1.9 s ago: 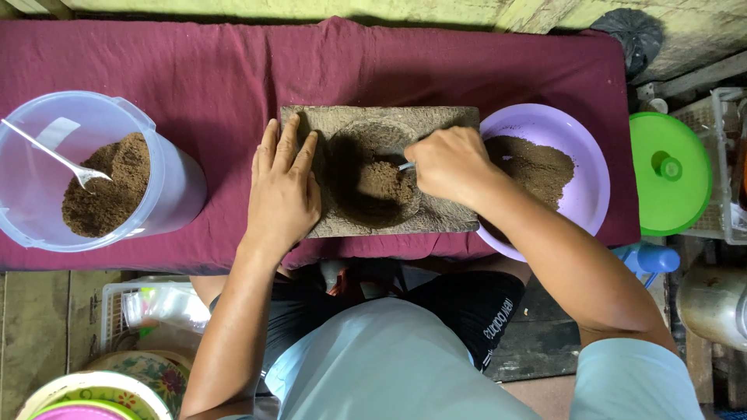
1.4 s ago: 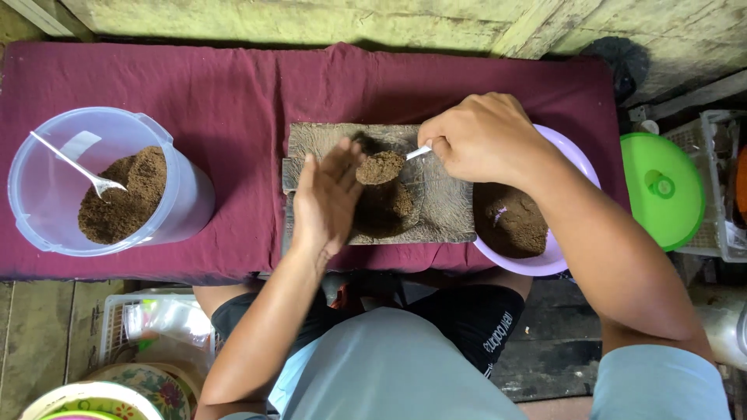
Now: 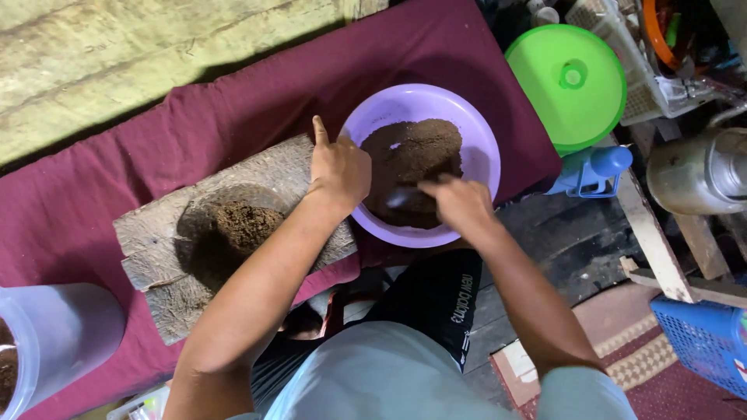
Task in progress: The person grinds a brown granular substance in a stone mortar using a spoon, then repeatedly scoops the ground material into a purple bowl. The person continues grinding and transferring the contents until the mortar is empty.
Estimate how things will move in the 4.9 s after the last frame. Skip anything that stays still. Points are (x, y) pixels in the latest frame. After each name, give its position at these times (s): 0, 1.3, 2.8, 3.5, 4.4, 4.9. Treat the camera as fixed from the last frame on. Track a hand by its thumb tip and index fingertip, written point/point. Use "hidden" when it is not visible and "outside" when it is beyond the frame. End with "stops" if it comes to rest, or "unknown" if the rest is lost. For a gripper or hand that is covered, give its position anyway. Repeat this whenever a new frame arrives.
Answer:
metal spoon: (413, 194) (420, 141) (232, 263) (254, 216) (203, 230) (400, 144)
left hand: (352, 170)/(345, 170) (355, 152)/(352, 158) (163, 294)/(172, 276) (160, 288)/(174, 281) (151, 251)/(197, 208) (332, 145)/(346, 129)
right hand: (442, 201)/(419, 191) (439, 160)/(419, 144) (246, 235)/(247, 240) (276, 212)/(285, 217) (199, 202)/(209, 212) (431, 125)/(418, 134)

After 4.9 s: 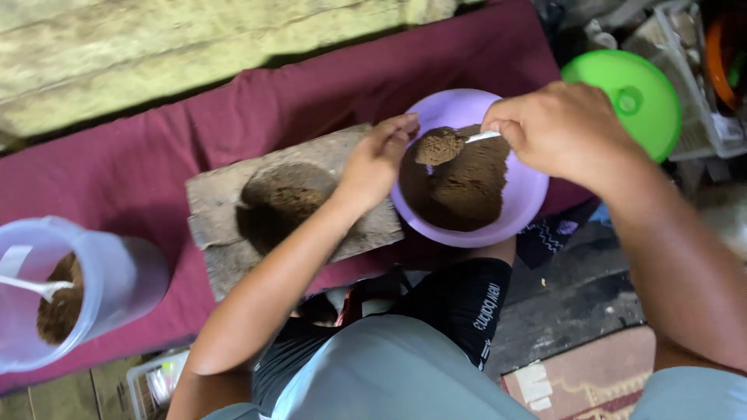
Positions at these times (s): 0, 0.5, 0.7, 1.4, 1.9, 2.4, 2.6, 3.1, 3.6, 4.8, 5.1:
metal spoon: (469, 139) (461, 197) (472, 178) (484, 147) (501, 104) (303, 234) (298, 186) (312, 193) (307, 197) (491, 138) (497, 178)
left hand: (403, 132)/(416, 120) (401, 160)/(391, 165) (400, 161)/(393, 166) (403, 158)/(394, 163) (416, 191)/(414, 188) (250, 272)/(259, 262) (247, 272)/(251, 275) (247, 264)/(250, 268) (227, 257)/(234, 235) (414, 107)/(432, 106) (412, 148)/(401, 141)
right hand: (504, 123)/(488, 131) (491, 203)/(471, 199) (495, 187)/(480, 185) (500, 157)/(493, 152) (528, 118)/(518, 108) (310, 227)/(308, 233) (318, 181)/(307, 182) (333, 200)/(334, 200) (320, 181)/(322, 186) (519, 129)/(502, 132) (533, 184)/(515, 182)

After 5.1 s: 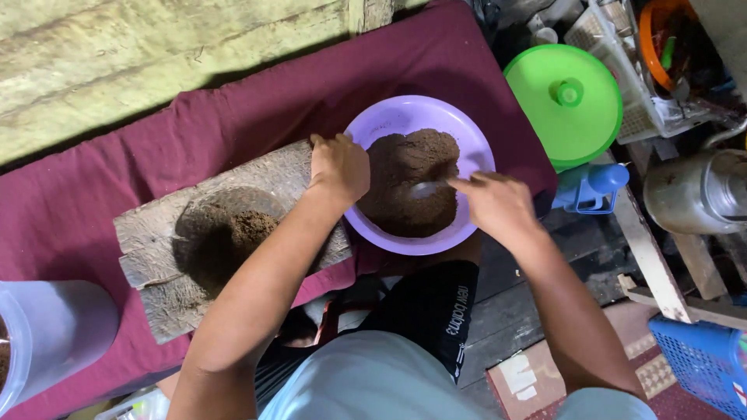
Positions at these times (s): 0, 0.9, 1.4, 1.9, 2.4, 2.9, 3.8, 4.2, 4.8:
metal spoon: (439, 186) (453, 173) (440, 117) (247, 258) (234, 214) (255, 233) (215, 217) (365, 156) (410, 210)
left hand: (354, 163)/(344, 156) (352, 174)/(347, 156) (345, 218)/(338, 204) (177, 311)/(177, 288) (174, 300)/(182, 279) (170, 302)/(177, 281) (148, 235)/(190, 199) (282, 147)/(333, 130) (356, 187)/(345, 185)
right hand: (473, 189)/(456, 188) (478, 206)/(466, 176) (474, 138)/(458, 130) (253, 243)/(254, 249) (257, 211)/(250, 209) (264, 220)/(270, 222) (226, 187)/(226, 203) (397, 129)/(379, 144) (441, 217)/(419, 211)

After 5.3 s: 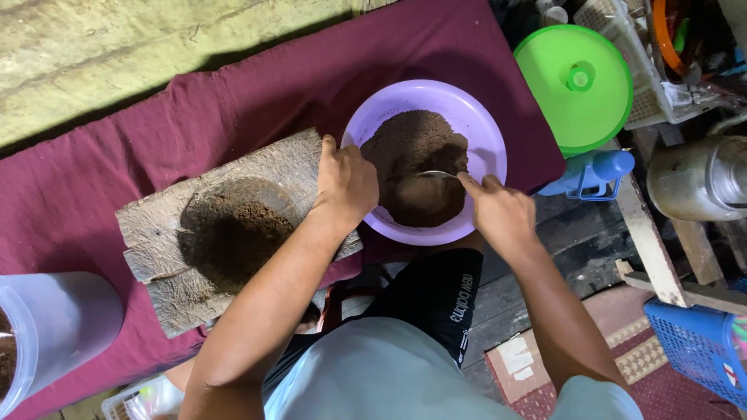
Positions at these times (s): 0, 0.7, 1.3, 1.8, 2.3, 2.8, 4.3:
metal spoon: (447, 175) (457, 128) (301, 186) (223, 199) (273, 224) (206, 228) (447, 205)
left hand: (362, 177)/(353, 176) (362, 180)/(357, 179) (201, 299)/(217, 278) (159, 295)/(174, 276) (162, 297)/(174, 277) (116, 267)/(134, 221) (368, 165)/(359, 148)
right hand: (481, 197)/(459, 179) (484, 151)/(469, 130) (335, 177)/(327, 178) (241, 186)/(240, 189) (288, 217)/(284, 219) (208, 207)/(214, 207) (482, 213)/(460, 207)

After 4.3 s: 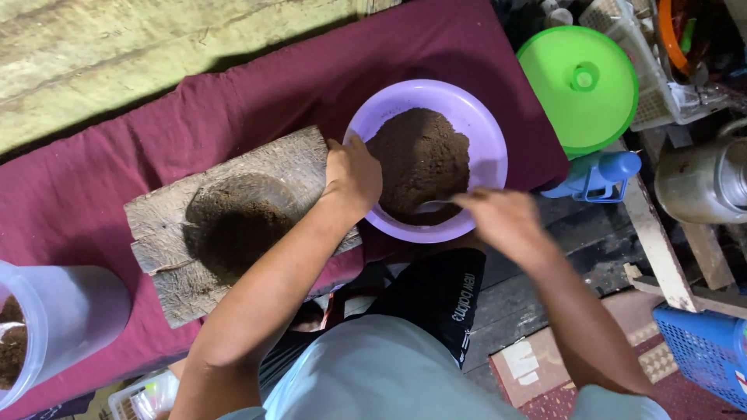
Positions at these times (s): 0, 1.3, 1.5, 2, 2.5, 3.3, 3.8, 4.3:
metal spoon: (445, 203) (433, 128) (447, 135) (391, 129) (250, 223) (201, 236) (228, 228) (242, 194)
left hand: (367, 163)/(359, 147) (364, 154)/(356, 134) (363, 164)/(358, 144) (299, 248)/(304, 235) (178, 282)/(180, 259) (172, 291)/(181, 268) (170, 295)/(181, 269) (162, 298)/(179, 269)
right hand: (480, 211)/(458, 206) (455, 151)/(436, 133) (473, 163)/(457, 141) (429, 121)/(417, 123) (262, 211)/(258, 215) (213, 226)/(213, 229) (239, 220)/(244, 224) (285, 183)/(244, 180)

